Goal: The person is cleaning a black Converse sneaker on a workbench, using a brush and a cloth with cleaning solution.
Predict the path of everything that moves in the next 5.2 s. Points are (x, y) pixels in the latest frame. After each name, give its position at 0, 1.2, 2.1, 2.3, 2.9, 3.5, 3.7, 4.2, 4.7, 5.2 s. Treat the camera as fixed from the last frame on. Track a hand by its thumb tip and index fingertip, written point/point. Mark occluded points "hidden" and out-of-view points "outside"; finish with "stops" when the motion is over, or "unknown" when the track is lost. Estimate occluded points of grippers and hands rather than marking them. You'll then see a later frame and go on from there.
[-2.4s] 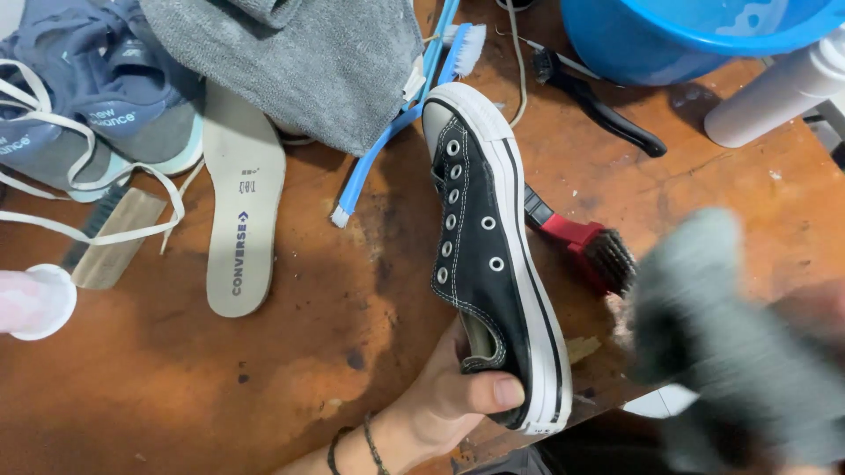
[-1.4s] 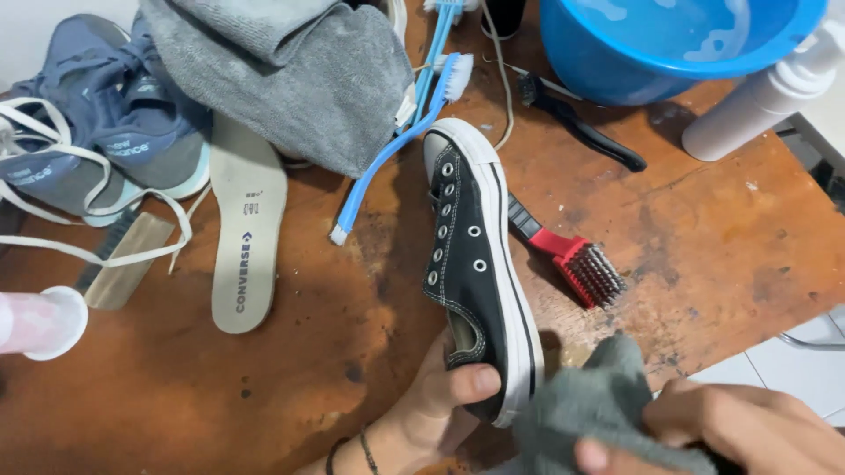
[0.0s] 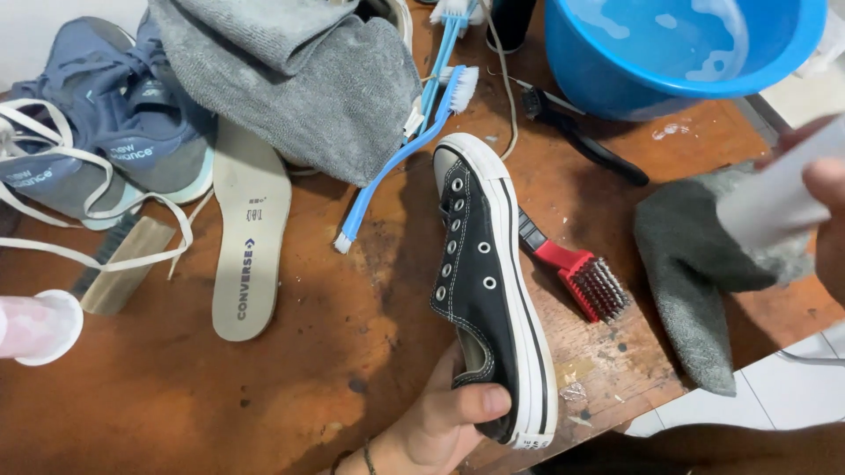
white foam pump bottle: (786, 195) (609, 395) (804, 144) (813, 124) (798, 97) (765, 135) stops
red and black scrub brush: (568, 264) (568, 264) (568, 264) (568, 264) (568, 264) (568, 264) (568, 264) (595, 227) (692, 300) (657, 317)
left hand: (505, 395)/(531, 352) (516, 397)/(537, 334) (513, 394)/(532, 353) (515, 395)/(534, 364) (514, 396)/(536, 364) (517, 398)/(537, 359) (517, 399)/(536, 360) (517, 400)/(536, 355) (520, 398)/(527, 339) (531, 399)/(531, 320)
right hand: (794, 175)/(781, 150) (595, 422)/(550, 379) (829, 133)/(842, 131) (794, 125)/(824, 139) (778, 116)/outside (739, 158)/(766, 132) (572, 218)/(569, 192) (596, 219)/(604, 153) (729, 461)/(707, 253) (619, 466)/(610, 376)

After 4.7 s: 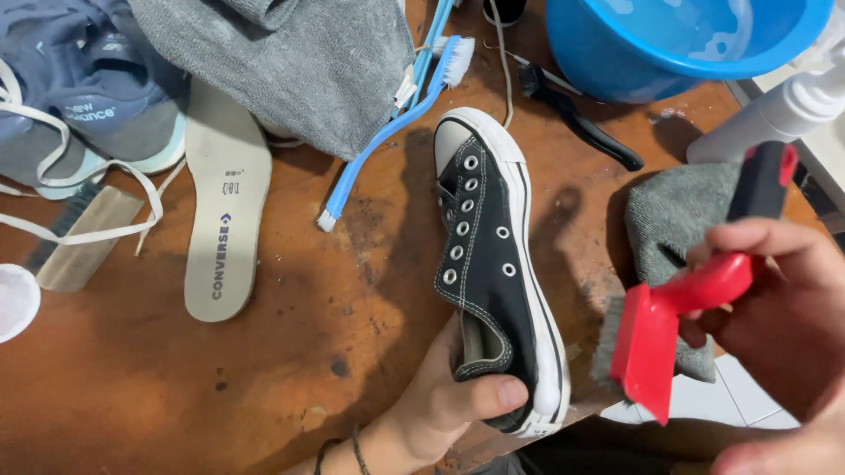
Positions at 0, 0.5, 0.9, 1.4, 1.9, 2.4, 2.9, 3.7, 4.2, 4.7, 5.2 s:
black Converse sneaker: (499, 270) (499, 273) (503, 272) (507, 274) (503, 274) (500, 278) (502, 288) (506, 274) (498, 288) (487, 285) (495, 293)
red and black scrub brush: (700, 288) (665, 305) (678, 303) (679, 295) (671, 328) (670, 353) (670, 364) (722, 196) (663, 258) (664, 261) (645, 271)
left hand: (520, 387)/(526, 325) (532, 388)/(530, 306) (525, 384)/(525, 305) (522, 380)/(529, 307) (518, 381)/(523, 308) (514, 377)/(522, 300) (516, 388)/(524, 310) (490, 380)/(519, 320) (462, 389)/(496, 335) (483, 330)/(505, 314) (503, 346)/(518, 298)
right hand: (732, 452)/(715, 239) (618, 455)/(612, 365) (608, 449)/(604, 411) (608, 391)/(616, 393) (602, 429)/(618, 372) (580, 424)/(618, 397) (602, 425)/(611, 412) (699, 329)/(692, 238) (633, 414)/(621, 295) (613, 424)/(612, 304) (615, 430)/(596, 307)

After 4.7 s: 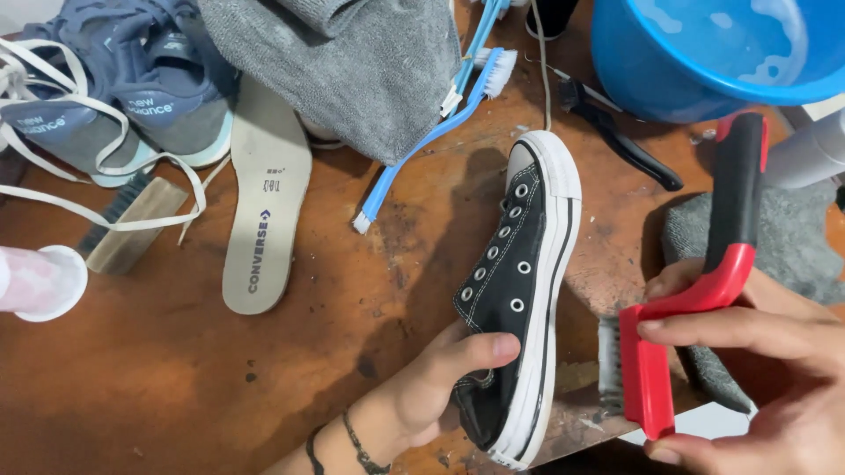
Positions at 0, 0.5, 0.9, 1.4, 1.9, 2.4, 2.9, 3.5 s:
red and black scrub brush: (706, 288) (685, 296) (699, 286) (686, 303) (656, 367) (634, 315) (638, 297) (627, 299)
left hand: (513, 343)/(533, 328) (535, 361)/(548, 313) (546, 378)/(536, 331) (539, 366)/(543, 312) (529, 357)/(544, 306) (520, 343)/(542, 300) (520, 342)/(541, 303) (511, 332)/(538, 293)
right hand: (643, 448)/(649, 327) (646, 454)/(631, 329) (662, 451)/(646, 318) (653, 469)/(637, 346) (575, 426)/(611, 410) (571, 456)/(575, 365) (571, 460)/(577, 346) (563, 467)/(565, 351)

